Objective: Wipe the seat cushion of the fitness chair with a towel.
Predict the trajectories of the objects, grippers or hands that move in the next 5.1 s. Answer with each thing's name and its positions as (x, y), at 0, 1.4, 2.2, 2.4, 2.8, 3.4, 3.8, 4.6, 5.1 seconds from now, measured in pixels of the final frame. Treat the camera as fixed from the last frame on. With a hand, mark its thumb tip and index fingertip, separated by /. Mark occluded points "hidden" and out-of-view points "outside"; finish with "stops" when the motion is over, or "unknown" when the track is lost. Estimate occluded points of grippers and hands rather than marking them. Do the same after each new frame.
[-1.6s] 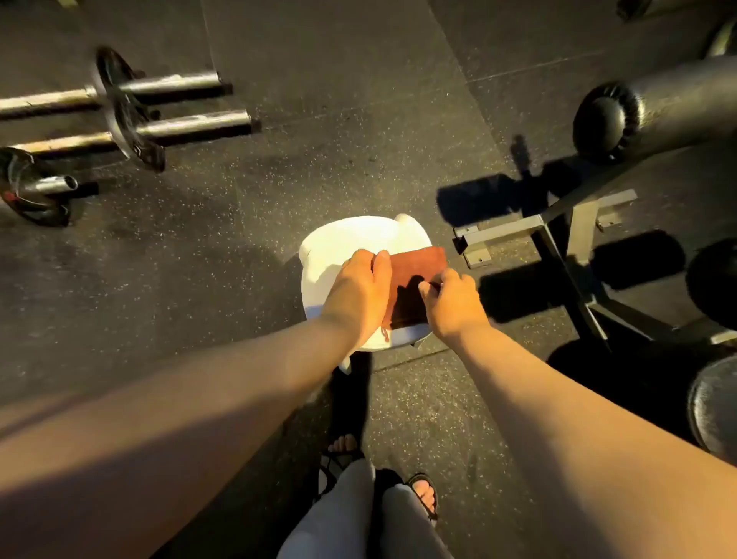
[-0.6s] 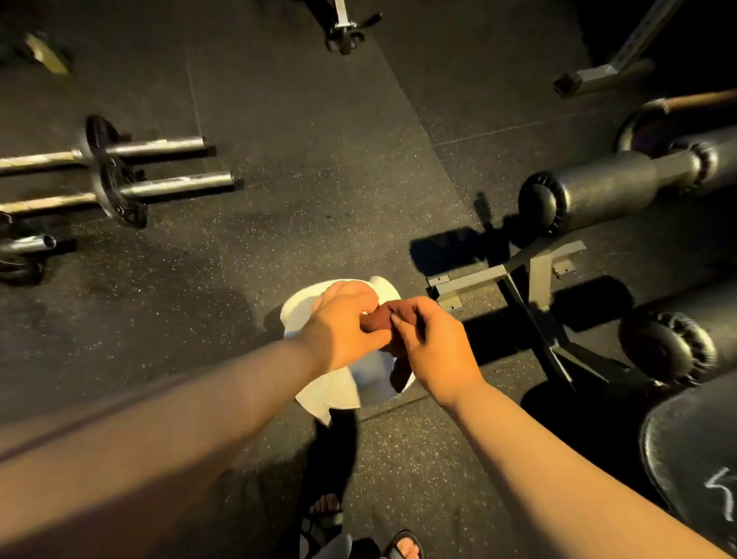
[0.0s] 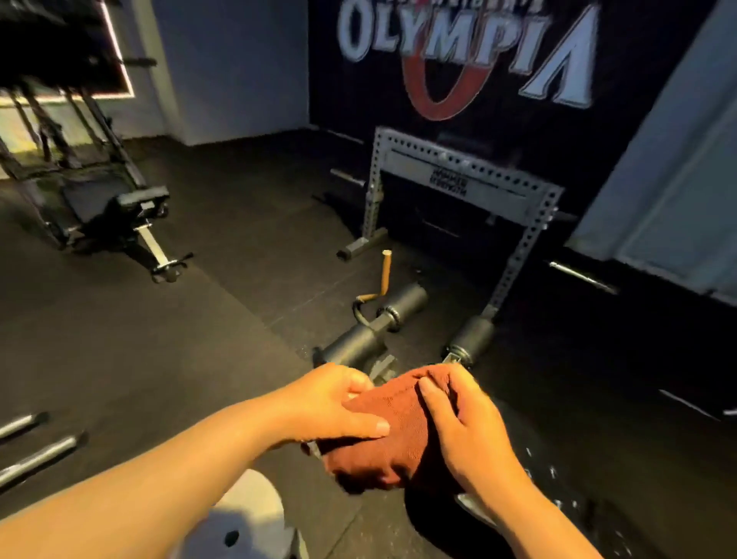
reddish-brown towel: (394, 429) outside (675, 263) (661, 286) (667, 354) (573, 495) (530, 481) (525, 483) (513, 461)
left hand: (386, 431)/(376, 421) outside (685, 216)/(673, 244) (668, 224)/(657, 243) (646, 310)/(636, 313) (545, 452)/(534, 446) (505, 457)/(500, 456) (512, 460)/(508, 460) (493, 454)/(493, 447)
right hand: (423, 384)/(416, 386) outside (703, 246)/(695, 250) (675, 284)/(676, 291) (699, 347)/(703, 359) (590, 468)/(592, 484) (546, 468)/(551, 467) (535, 468)/(528, 466) (495, 462)/(494, 439)

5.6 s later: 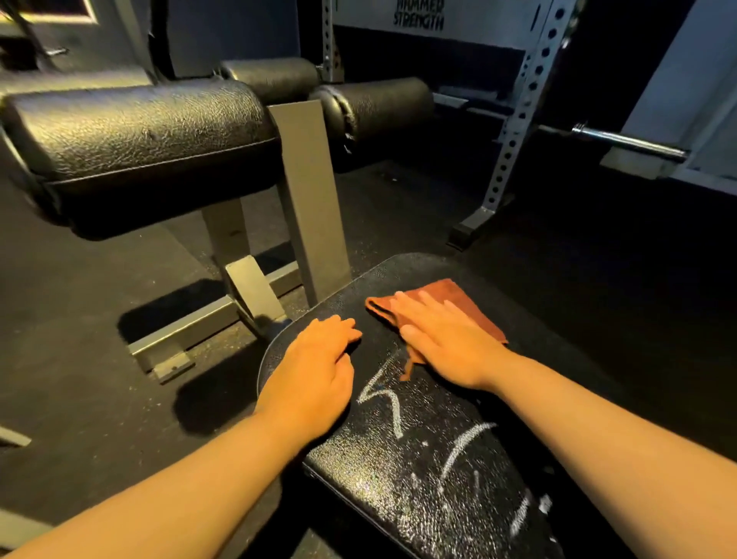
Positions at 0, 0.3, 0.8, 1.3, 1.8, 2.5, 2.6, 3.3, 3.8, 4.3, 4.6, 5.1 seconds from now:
reddish-brown towel: (435, 316) (419, 299) (430, 298) (450, 277) (420, 278) (440, 278) (407, 282) (444, 329) (397, 400) (481, 415) (480, 488) (522, 457)
left hand: (343, 355)/(361, 330) (341, 351)/(360, 321) (337, 356)/(357, 318) (340, 356)/(359, 316) (340, 354)/(359, 319) (343, 356)/(360, 318) (342, 357)/(359, 322) (320, 371)/(338, 341) (315, 404)/(332, 358) (346, 430)/(354, 380) (362, 427)/(362, 392) (396, 435)/(394, 393)
right hand: (406, 325)/(393, 296) (377, 303)/(369, 277) (405, 314)/(394, 285) (422, 274)/(418, 258) (381, 280)/(365, 264) (414, 273)/(406, 259) (381, 293)/(369, 277) (409, 340)/(403, 316) (380, 441)/(359, 396) (465, 439)/(437, 422) (491, 542)/(459, 510) (529, 477)/(506, 420)

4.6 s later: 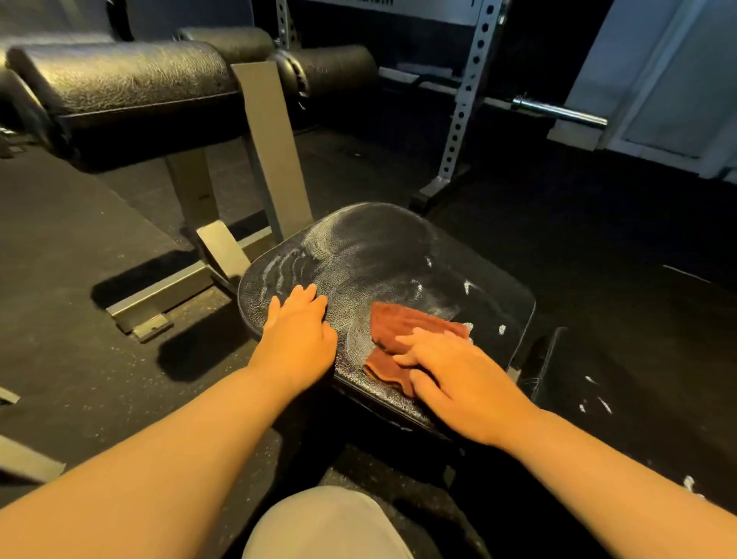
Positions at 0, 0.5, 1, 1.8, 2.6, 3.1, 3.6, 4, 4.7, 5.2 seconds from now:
reddish-brown towel: (410, 343) (445, 332) (481, 315) (465, 316) (455, 311) (415, 347) (401, 350) (385, 334) (346, 314) (340, 306)
left hand: (324, 316)/(324, 297) (351, 321)/(350, 297) (363, 327)/(363, 306) (386, 336)/(392, 305) (366, 330)/(382, 302) (361, 338)/(364, 316) (343, 337)/(359, 307) (337, 332)/(350, 299) (298, 311)/(300, 281) (283, 300)/(283, 271)
right hand: (416, 373)/(397, 363) (449, 343)/(434, 310) (458, 323)/(453, 302) (444, 331)/(432, 303) (422, 318)/(423, 290) (391, 378)/(378, 342) (389, 381)/(373, 347) (374, 364)/(358, 331) (324, 350)/(313, 317) (327, 329)/(313, 303)

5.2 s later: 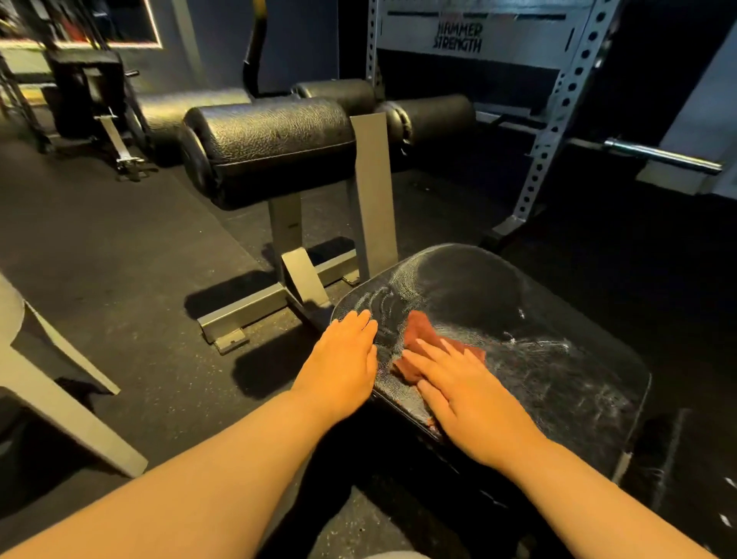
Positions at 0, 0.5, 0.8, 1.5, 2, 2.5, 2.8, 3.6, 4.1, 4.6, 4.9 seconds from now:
reddish-brown towel: (433, 354) (423, 373) (413, 362) (389, 324) (419, 348) (406, 334) (422, 353) (390, 350) (439, 373) (451, 356) (376, 296)
left hand: (375, 340)/(375, 310) (406, 332)/(399, 298) (417, 361)/(408, 340) (428, 342)/(412, 314) (454, 383)/(444, 343) (438, 363)/(436, 333) (455, 378)/(428, 364) (406, 364)/(425, 344) (448, 401)/(467, 367) (473, 378)/(484, 342) (398, 300)/(391, 295)
right hand: (420, 377)/(404, 346) (469, 358)/(463, 309) (466, 361)/(458, 326) (474, 360)/(467, 325) (512, 360)/(506, 331) (512, 357)/(505, 327) (512, 357)/(504, 329) (509, 356)/(504, 327) (514, 356)/(507, 326) (513, 360)/(505, 329) (538, 355)/(523, 326)

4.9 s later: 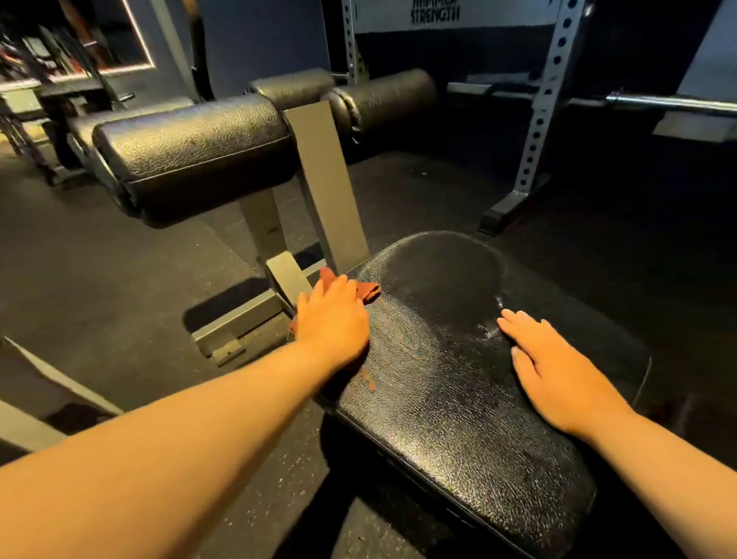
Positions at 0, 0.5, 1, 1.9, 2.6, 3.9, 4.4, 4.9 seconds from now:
reddish-brown towel: (337, 300) (356, 292) (403, 332) (438, 285) (477, 311) (424, 242) (481, 265) (479, 302)
left hand: (360, 302)/(355, 297) (371, 302)/(369, 295) (412, 350)/(433, 330) (462, 297)/(461, 287) (480, 335)/(494, 312) (430, 257)/(434, 250) (479, 275)/(486, 268) (473, 320)/(487, 303)
right hand: (515, 349)/(498, 317) (518, 342)/(506, 311) (522, 337)/(509, 305) (523, 331)/(516, 301) (519, 323)/(528, 294) (510, 314)/(530, 279) (510, 316)/(526, 282) (529, 325)/(532, 295)

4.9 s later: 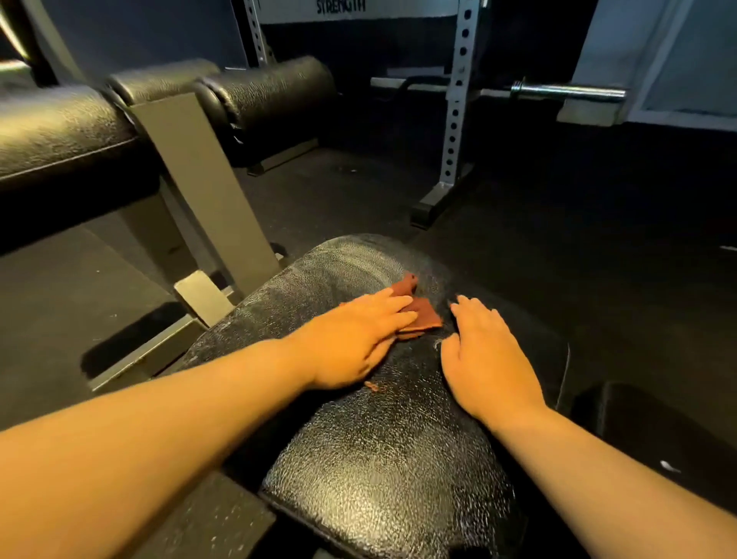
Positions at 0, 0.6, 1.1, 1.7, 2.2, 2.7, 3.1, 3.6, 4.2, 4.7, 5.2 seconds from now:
reddish-brown towel: (397, 315) (379, 385) (384, 450) (392, 456) (371, 426) (441, 412) (480, 390) (456, 379) (417, 409) (429, 378) (426, 364)
left hand: (391, 337)/(407, 313) (366, 421)/(388, 385) (377, 509)/(404, 459) (377, 488)/(419, 445) (349, 459)/(358, 368) (327, 452)/(339, 405) (327, 434)/(337, 384) (329, 433)/(339, 405) (344, 409)/(351, 369) (350, 398)/(356, 361) (350, 396)/(360, 359)
right hand: (450, 334)/(452, 300) (467, 371)/(464, 332) (476, 400)/(459, 356) (470, 412)/(450, 379) (384, 415)/(397, 441) (369, 420)/(381, 372) (422, 390)/(430, 347) (409, 383)/(428, 341) (393, 435)/(380, 380) (411, 401)/(393, 360) (409, 387)/(389, 350)

